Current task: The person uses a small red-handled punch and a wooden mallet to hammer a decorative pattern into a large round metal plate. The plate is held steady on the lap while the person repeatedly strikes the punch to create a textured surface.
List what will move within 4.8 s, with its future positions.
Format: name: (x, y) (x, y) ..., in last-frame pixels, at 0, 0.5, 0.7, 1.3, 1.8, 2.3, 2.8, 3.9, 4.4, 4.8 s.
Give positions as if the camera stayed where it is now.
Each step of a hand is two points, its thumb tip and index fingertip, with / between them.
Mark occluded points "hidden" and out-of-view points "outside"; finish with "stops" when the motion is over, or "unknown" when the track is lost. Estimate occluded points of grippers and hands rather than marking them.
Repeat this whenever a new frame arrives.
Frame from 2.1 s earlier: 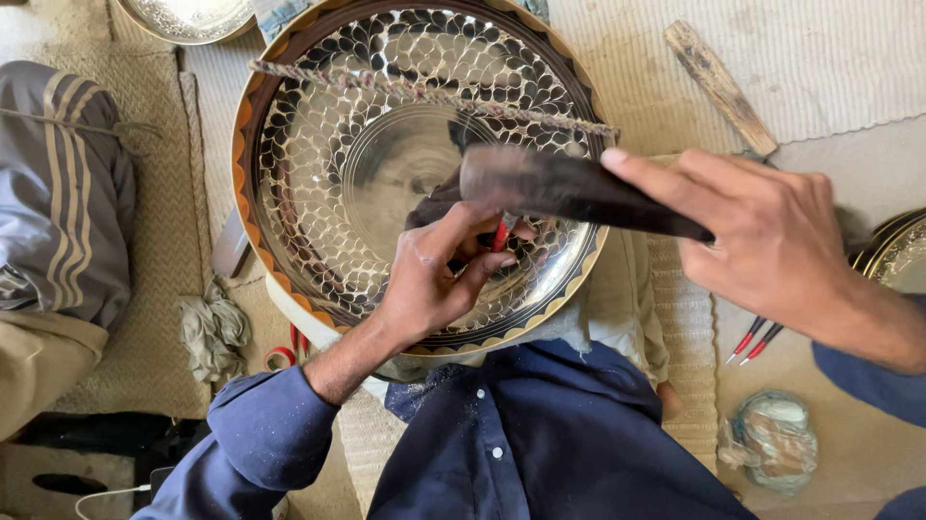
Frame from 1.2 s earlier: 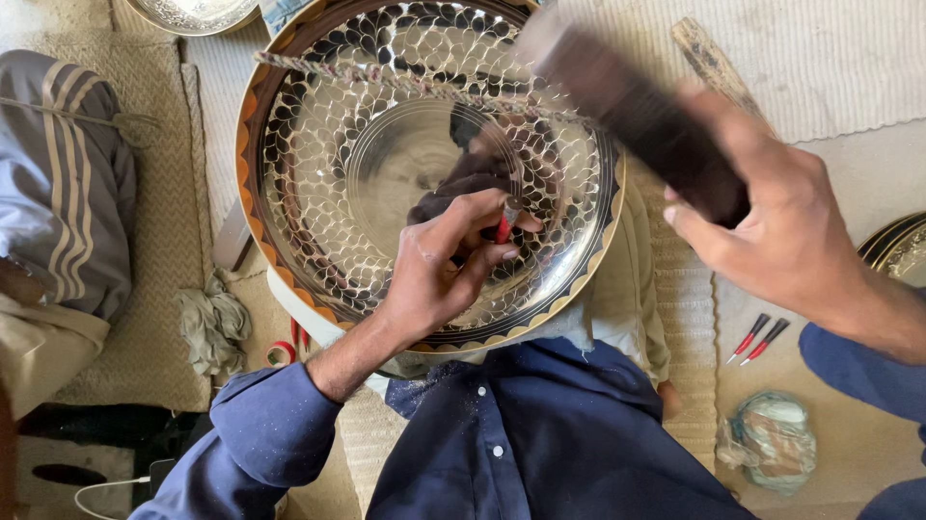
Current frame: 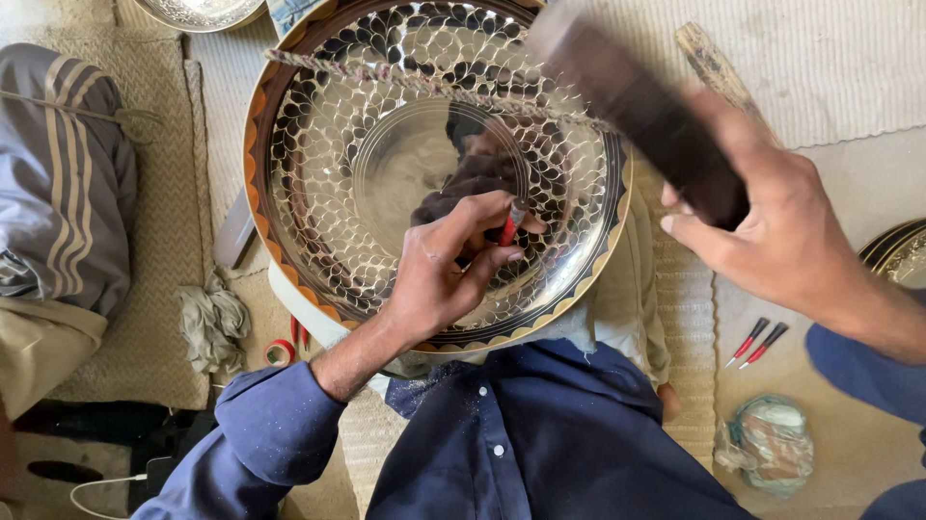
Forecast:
dark wooden mallet: (668, 137) (661, 135) (664, 139) (655, 209) (657, 177) (652, 205) (653, 205) (773, 207) (677, 248) (672, 256)
small red-handled punch: (509, 228) (512, 232) (514, 232) (511, 235) (512, 235) (509, 238) (512, 241) (530, 262) stops
left hand: (501, 251)/(507, 199) (508, 256)/(511, 204) (511, 258)/(513, 209) (508, 258)/(511, 215) (506, 262)/(511, 207) (509, 256)/(517, 209) (511, 259)/(522, 216) (532, 292)/(530, 234) (533, 291)/(538, 237) (534, 291)/(545, 239)
right hand: (675, 214)/(667, 109) (670, 227)/(645, 121) (676, 218)/(647, 132) (677, 226)/(651, 142) (672, 221)/(657, 136) (681, 230)/(646, 157) (685, 218)/(631, 159) (681, 290)/(740, 224) (685, 288)/(686, 201) (691, 284)/(665, 202)

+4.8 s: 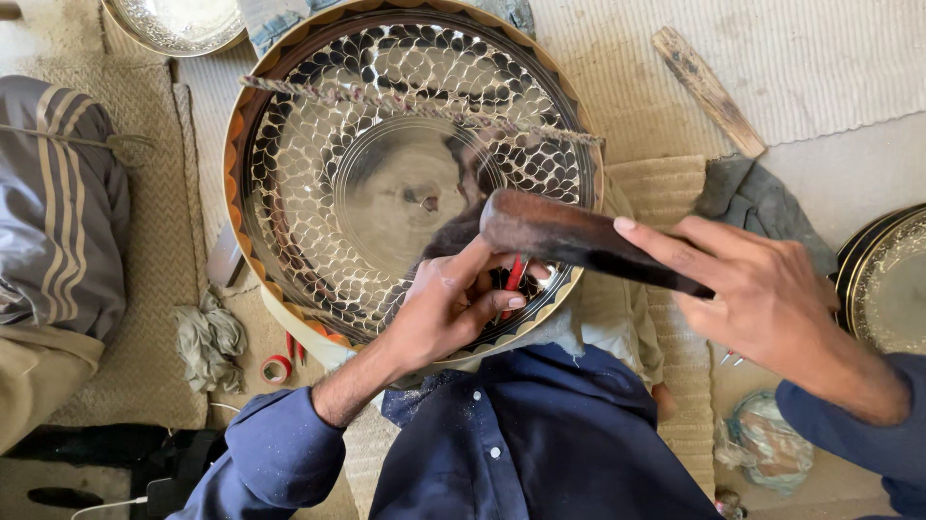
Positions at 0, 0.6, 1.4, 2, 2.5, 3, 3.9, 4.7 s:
dark wooden mallet: (654, 257) (664, 237) (665, 229) (687, 218) (652, 249) (707, 168) (677, 232) (664, 174)
small red-handled punch: (515, 273) (511, 275) (511, 276) (512, 277) (498, 263) (510, 260) (514, 263) (519, 265)
left hand: (518, 298)/(525, 247) (503, 303)/(511, 253) (507, 303)/(518, 250) (508, 306)/(521, 249) (506, 283)/(502, 235) (516, 284)/(506, 231) (518, 288)/(514, 238) (522, 288)/(514, 234)
right hand: (675, 284)/(644, 204) (673, 279)/(689, 193) (670, 285)/(674, 192) (676, 292)/(687, 198) (665, 299)/(666, 215) (702, 238)/(751, 136) (685, 253)/(635, 162) (686, 256)/(637, 154)

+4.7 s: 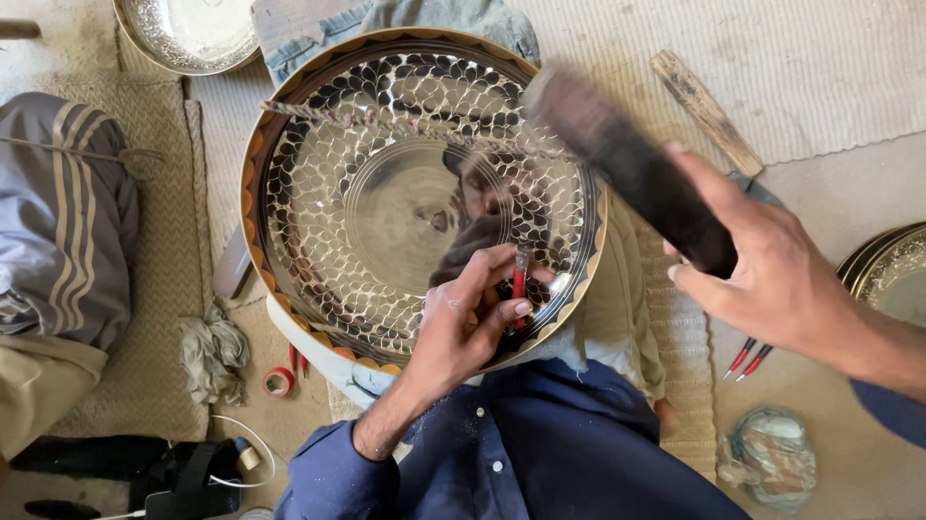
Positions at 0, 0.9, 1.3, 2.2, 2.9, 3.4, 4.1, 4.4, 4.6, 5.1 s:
dark wooden mallet: (658, 195) (692, 223) (746, 216) (866, 244) (629, 229) (622, 219) (673, 171) (620, 226) (685, 151) (640, 194)
small red-handled punch: (519, 282) (468, 239) (494, 247) (503, 251) stops
left hand: (523, 304)/(515, 252) (485, 263)/(466, 213) (506, 269)/(495, 219) (510, 273)/(497, 224) (508, 276)/(500, 246) (513, 274)/(508, 225) (508, 274)/(501, 232) (515, 275)/(512, 236) (508, 274)/(511, 228) (509, 276)/(507, 228)
right hand: (681, 274)/(632, 177) (635, 313)/(665, 259) (662, 323)/(704, 254) (748, 239)/(791, 229) (654, 234)/(617, 165) (655, 245)/(627, 168) (658, 244)/(665, 155) (662, 237)/(629, 172) (658, 244)/(666, 152) (664, 248)/(630, 180)

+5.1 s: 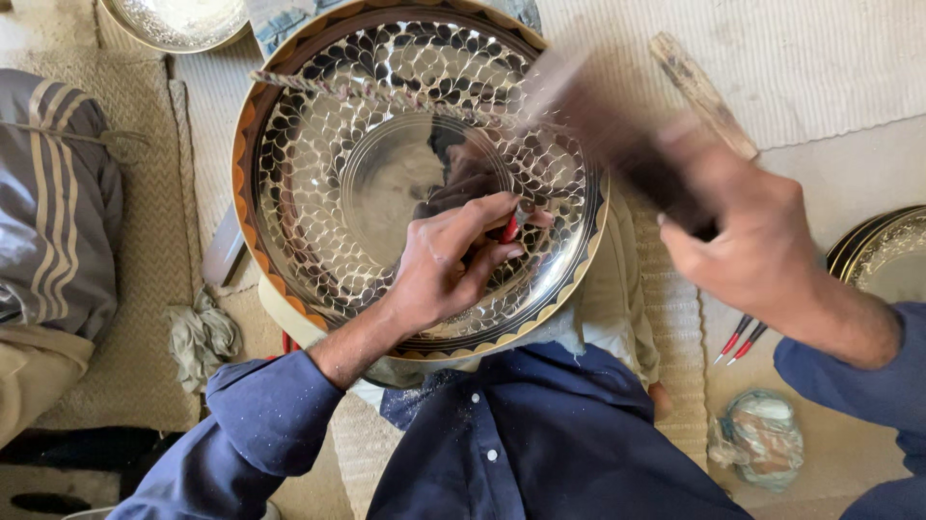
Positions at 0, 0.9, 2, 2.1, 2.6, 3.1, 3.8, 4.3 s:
dark wooden mallet: (648, 166) (660, 218) (723, 267) (731, 268) (730, 266) (700, 135) (675, 244) (685, 281)
small red-handled punch: (512, 227) (513, 233) hidden hidden hidden (415, 301) (415, 260) (509, 290)
left hand: (510, 253)/(510, 202) (512, 255)/(520, 204) (445, 453)/(421, 400) (435, 485)/(405, 436) (424, 498)/(369, 478) (428, 300)/(407, 283) (428, 278)/(411, 232) (500, 311)/(529, 260)
right hand: (669, 223)/(640, 149) (694, 244)/(671, 160) (616, 271)/(682, 222) (614, 275)/(677, 232) (619, 277)/(676, 228) (604, 214)/(654, 168) (589, 284)/(614, 275) (627, 329)/(664, 298)

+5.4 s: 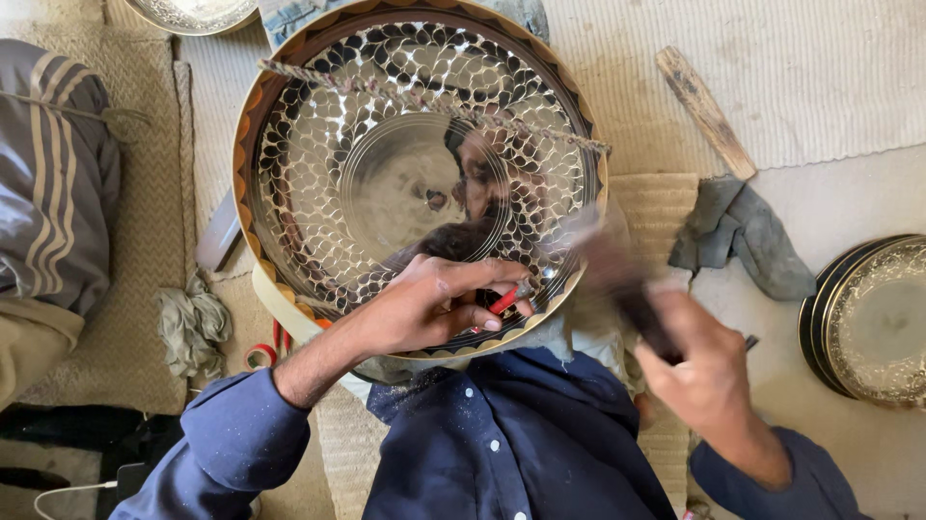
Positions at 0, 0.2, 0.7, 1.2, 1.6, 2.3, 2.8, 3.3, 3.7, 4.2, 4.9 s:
dark wooden mallet: (637, 306) (639, 301) (631, 307) (625, 307) (671, 281) (700, 256) (655, 276) (615, 302) (687, 253) (683, 288) (794, 323)
small red-handled punch: (505, 300) (506, 286) (508, 295) (510, 298) (513, 294) (510, 295) (509, 296) (506, 302) (508, 296) (486, 255) (506, 287)
left hand: (496, 320)/(529, 274) (495, 315)/(515, 260) (499, 319)/(529, 267) (506, 321)/(530, 279) (502, 320)/(532, 273) (501, 320)/(535, 268) (501, 319)/(531, 269) (501, 319)/(531, 268) (498, 321)/(530, 276) (491, 279)/(501, 227) (496, 309)/(520, 260)
right hand: (636, 345)/(644, 283) (629, 342)/(658, 274) (636, 338)/(653, 272) (640, 333)/(658, 279) (635, 335)/(658, 277) (630, 323)/(650, 292) (633, 328)/(637, 269) (631, 322)/(657, 255) (636, 320)/(653, 270) (626, 335)/(683, 266) (656, 319)/(702, 290)

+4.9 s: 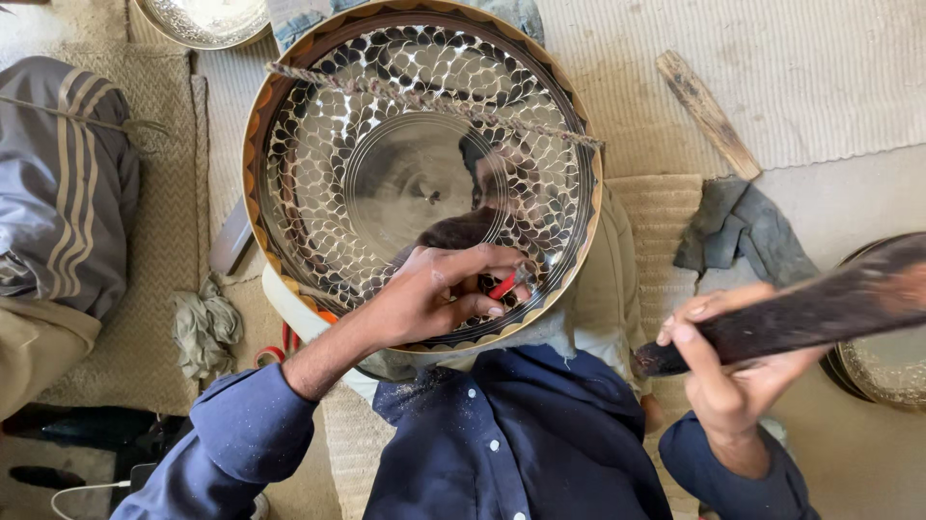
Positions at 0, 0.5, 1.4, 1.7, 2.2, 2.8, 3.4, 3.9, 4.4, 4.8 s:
dark wooden mallet: (796, 321) (670, 273) (606, 281) (651, 251) (678, 241) (701, 243) (640, 259) (625, 263) (624, 273) (635, 256)
right hand: (657, 319)/(703, 289) (644, 311)/(709, 248) (629, 311)/(628, 252) (625, 307)/(656, 216) (635, 299)/(676, 223) (652, 293)/(727, 213) (639, 306)/(661, 224) (638, 305)/(646, 236) (653, 300)/(628, 239) (646, 298)/(663, 233)

